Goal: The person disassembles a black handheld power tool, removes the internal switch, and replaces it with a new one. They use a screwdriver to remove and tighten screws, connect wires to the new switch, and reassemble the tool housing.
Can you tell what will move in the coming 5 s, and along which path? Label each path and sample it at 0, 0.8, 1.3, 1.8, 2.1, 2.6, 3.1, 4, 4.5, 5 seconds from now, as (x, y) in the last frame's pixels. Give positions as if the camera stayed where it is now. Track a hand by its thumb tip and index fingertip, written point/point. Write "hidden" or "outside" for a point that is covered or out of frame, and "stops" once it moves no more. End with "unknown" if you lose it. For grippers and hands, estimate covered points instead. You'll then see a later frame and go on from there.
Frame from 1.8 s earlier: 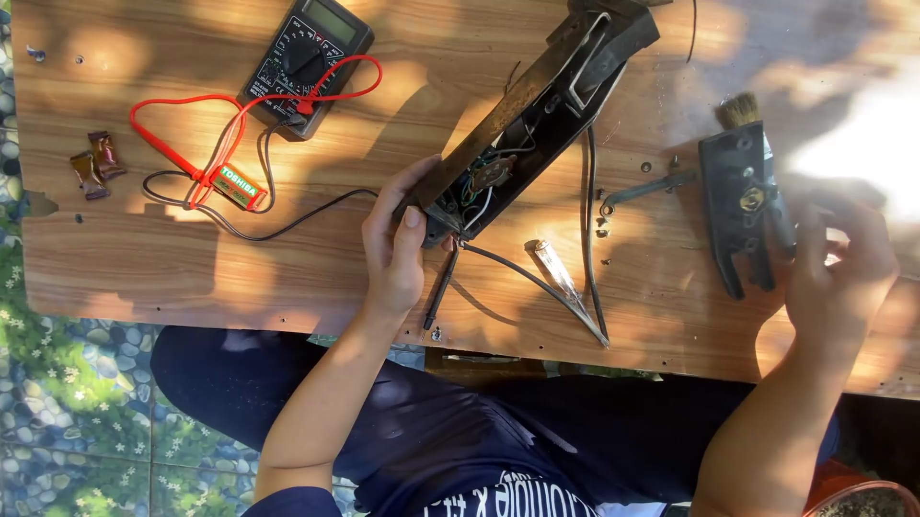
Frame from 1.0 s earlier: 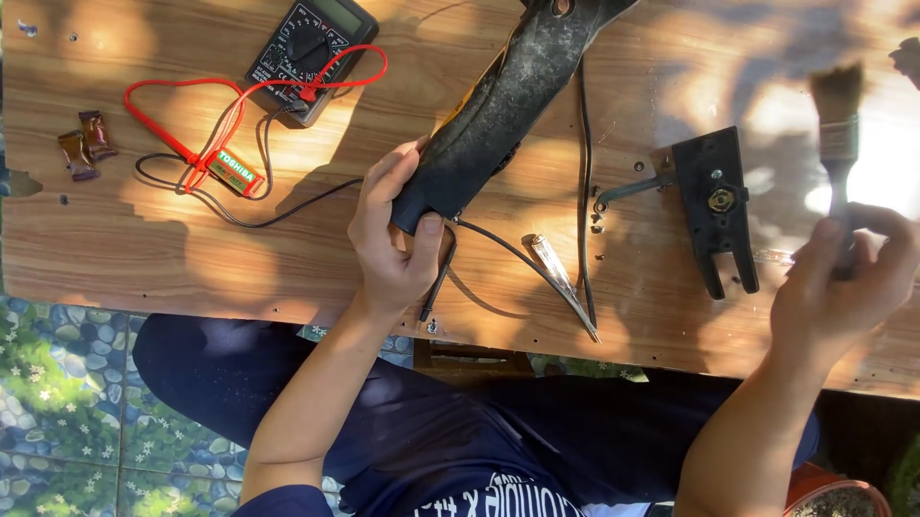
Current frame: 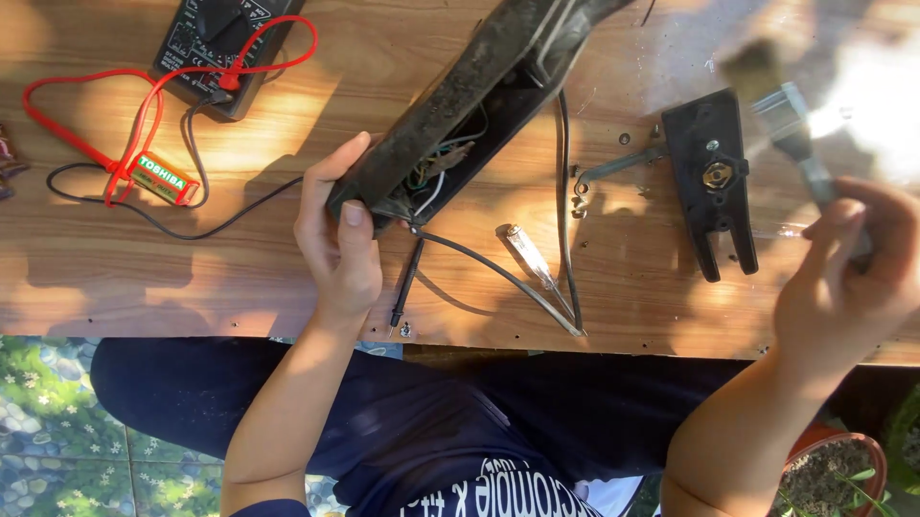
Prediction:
black appliance housing with wires: (471, 103) (379, 110) (421, 122) (515, 111) (515, 116) (522, 120) (535, 132) (555, 134) (554, 167) (550, 189)
small paintbrush: (798, 144) (777, 127) stops
clear-handled tester screwdriver: (535, 267) (535, 267) (500, 327) (610, 248) (528, 209) (559, 246) (564, 270) (595, 278) (638, 306) (693, 300)
left hand: (356, 204)/(364, 144) (332, 190)/(325, 142) (374, 219)/(368, 134) (408, 243)/(414, 163) (415, 249)/(414, 172) (415, 247)/(420, 172) (412, 249)/(432, 178) (397, 241)/(427, 179) (389, 249)/(427, 191) (390, 257)/(430, 198)
right hand: (856, 202)/(836, 193) (524, 356)/(534, 335) (527, 328)/(540, 333) (546, 229)/(576, 221) (463, 200)/(513, 165) (510, 227)/(553, 194) (513, 256)/(576, 222) (537, 266)/(595, 209) (589, 270)/(609, 234) (639, 243)/(680, 216)

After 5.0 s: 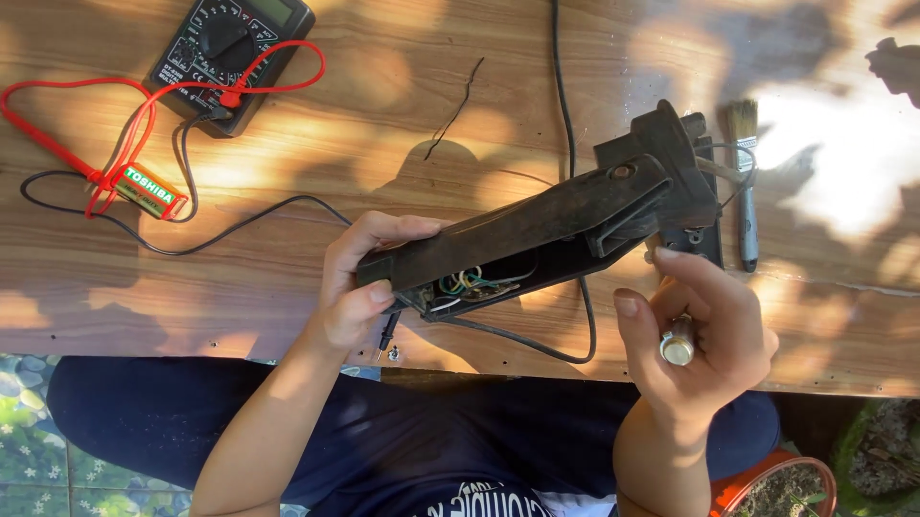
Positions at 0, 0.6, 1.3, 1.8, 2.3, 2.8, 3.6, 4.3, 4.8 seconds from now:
black appliance housing with wires: (546, 230) (543, 202) (496, 202) (512, 250) (530, 241) (498, 192) (429, 100) (456, 145) (469, 150)
clear-handled tester screwdriver: (678, 342) (545, 316) (732, 286) (719, 281) (742, 267) (726, 178) (637, 268) (614, 293) (614, 293)
black forked cover plate: (694, 230) (694, 230) (694, 230) (694, 230) (694, 230) (694, 230) (694, 230) (694, 230) (732, 203)
left hand: (390, 289)/(429, 230) (418, 285)/(441, 226) (350, 238)/(404, 204) (352, 241)/(412, 227) (326, 304)/(399, 202) (397, 290)/(385, 213) (401, 212)/(338, 164) (429, 271)/(396, 176) (471, 279)/(424, 190)
right hand: (628, 284)/(666, 262) (514, 291)/(562, 218) (699, 247)/(740, 188) (675, 254)/(673, 211) (700, 244)/(684, 210) (685, 131)/(675, 93) (636, 281)/(654, 259) (669, 255)/(746, 204) (685, 239)/(739, 201)

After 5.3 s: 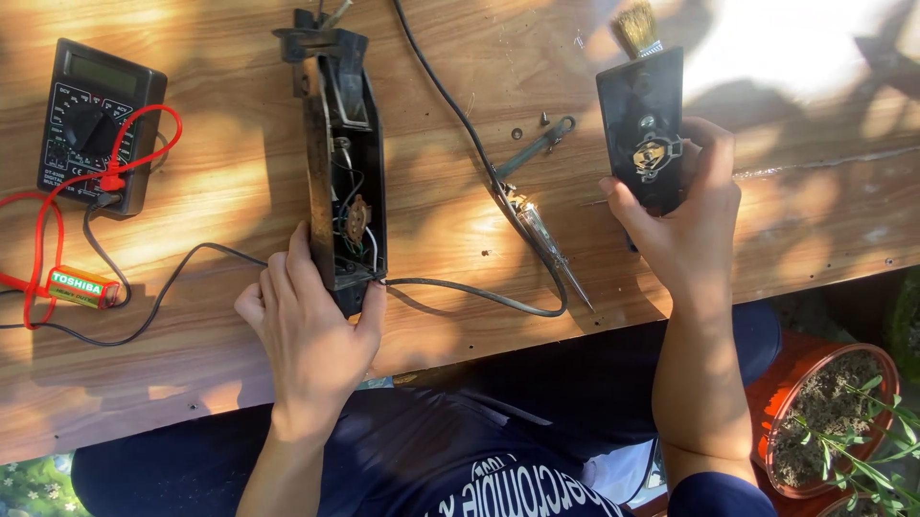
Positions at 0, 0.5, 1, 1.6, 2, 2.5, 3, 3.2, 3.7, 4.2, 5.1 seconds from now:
black appliance housing with wires: (341, 161) (334, 165) (343, 164) (312, 162) (334, 163) (340, 159) (336, 159) (341, 172) (327, 182) (321, 188) (336, 187)
black forked cover plate: (644, 141) (639, 147) (808, 127) (725, 163) (681, 160) (663, 148) (653, 152) (602, 161) (536, 188) (405, 228) (400, 240)
left hand: (376, 287)/(301, 230) (395, 280)/(294, 220) (404, 285)/(306, 221) (351, 264)/(267, 223) (350, 271)/(305, 260) (350, 275)/(306, 254) (360, 274)/(303, 239) (372, 293)/(311, 248) (351, 305)/(296, 238) (335, 305)/(287, 228) (372, 298)/(305, 232)
right hand: (607, 180)/(670, 136) (616, 190)/(656, 121) (801, 159)/(806, 111) (767, 178)/(764, 134) (696, 187)/(734, 119) (658, 178)/(693, 115) (647, 194)/(681, 119) (599, 222)/(649, 129) (538, 262)/(575, 171) (447, 283)/(445, 197) (433, 290)/(443, 220)

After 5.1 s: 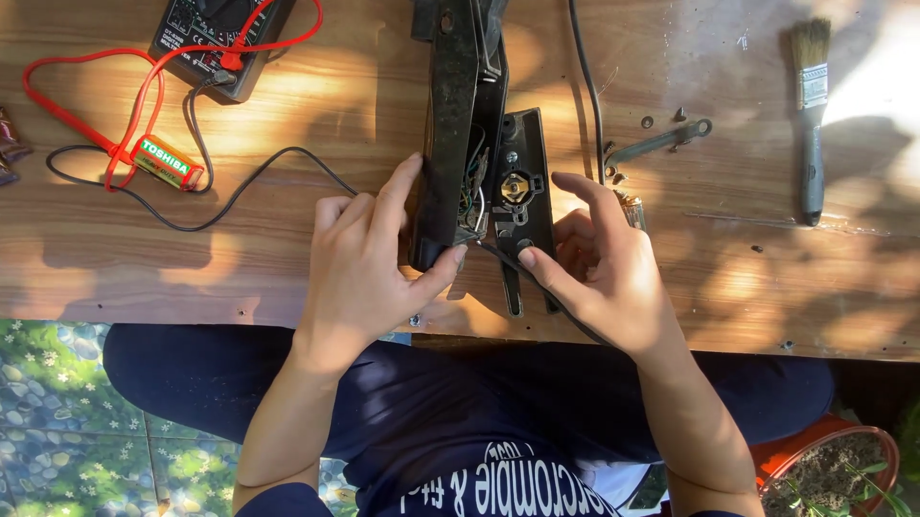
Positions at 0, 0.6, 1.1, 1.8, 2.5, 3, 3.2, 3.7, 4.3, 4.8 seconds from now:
black appliance housing with wires: (460, 122) (441, 128) (442, 130) (440, 135) (437, 146) (436, 137) (438, 137) (442, 140) (445, 142) (444, 93)
black forked cover plate: (520, 194) (509, 188) (512, 180) (516, 181) (504, 184) (497, 188) (497, 188) (497, 188) (496, 191) (485, 137)
left hand: (459, 248)/(415, 161) (449, 246)/(397, 170) (458, 250)/(400, 169) (458, 253)/(396, 158) (449, 250)/(394, 152) (452, 251)/(393, 149) (448, 252)/(390, 150) (449, 255)/(395, 157) (445, 263)/(389, 159) (442, 188)/(455, 187)
right hand: (525, 256)/(554, 188) (513, 249)/(534, 173) (529, 250)/(556, 182) (531, 209)/(532, 164) (507, 230)/(546, 139) (459, 203)/(468, 145) (458, 196)/(469, 157) (453, 215)/(467, 180) (471, 222)/(472, 137) (496, 223)/(494, 131)

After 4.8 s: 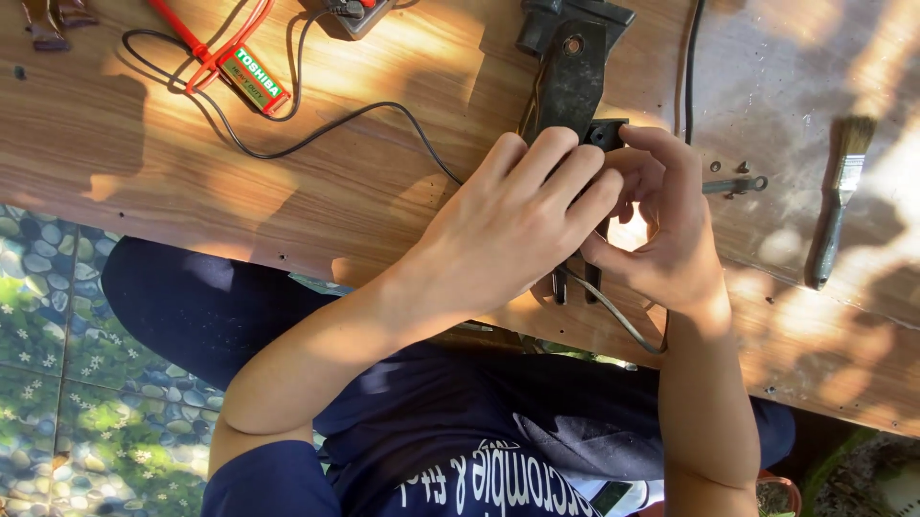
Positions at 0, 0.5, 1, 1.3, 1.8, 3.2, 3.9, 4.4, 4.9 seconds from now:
black forked cover plate: (604, 144) (610, 184) (609, 201) (610, 200) (614, 200) (635, 177) (635, 182) (644, 195) (632, 187)
left hand: (569, 180)/(586, 182) (574, 186)/(577, 208) (573, 191)/(589, 187) (570, 222)/(596, 178) (593, 187)/(601, 184) (615, 177)/(648, 149) (627, 169)/(679, 153) (618, 180)/(612, 202) (623, 190)/(659, 158)
right hand: (584, 227)/(626, 140) (591, 224)/(641, 135) (649, 198)/(695, 155) (602, 225)/(646, 170) (600, 222)/(633, 166) (617, 230)/(651, 181) (628, 233)/(661, 179) (630, 240)/(668, 187) (629, 240)/(654, 188)

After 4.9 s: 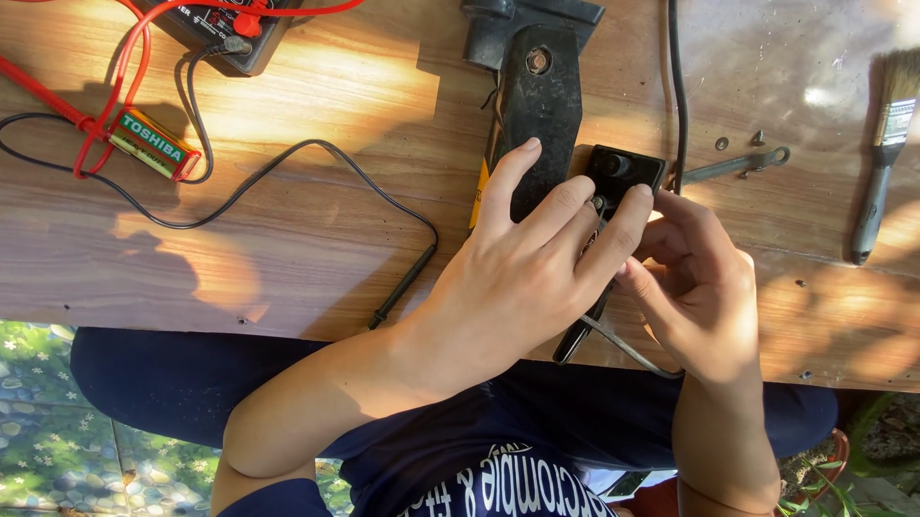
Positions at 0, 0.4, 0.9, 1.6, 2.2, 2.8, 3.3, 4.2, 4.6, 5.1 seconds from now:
black forked cover plate: (615, 208) (613, 203) (610, 203) (610, 207) (590, 200) (592, 208) (597, 211) (622, 203) stops
left hand: (600, 223)/(638, 186) (582, 212)/(587, 231) (577, 207)/(602, 198) (593, 228)/(641, 200) (566, 237)/(607, 197) (572, 257)/(641, 217) (569, 265)/(644, 223) (586, 254)/(669, 213) (602, 253)/(671, 209) (598, 249)/(671, 203)
right hand: (621, 262)/(647, 194) (607, 262)/(623, 196) (600, 257)/(614, 187) (612, 258)/(616, 220) (583, 260)/(585, 242) (593, 265)/(599, 271) (593, 270)/(605, 199) (701, 242)/(714, 234) (655, 263)/(647, 253) (655, 261)/(658, 264)

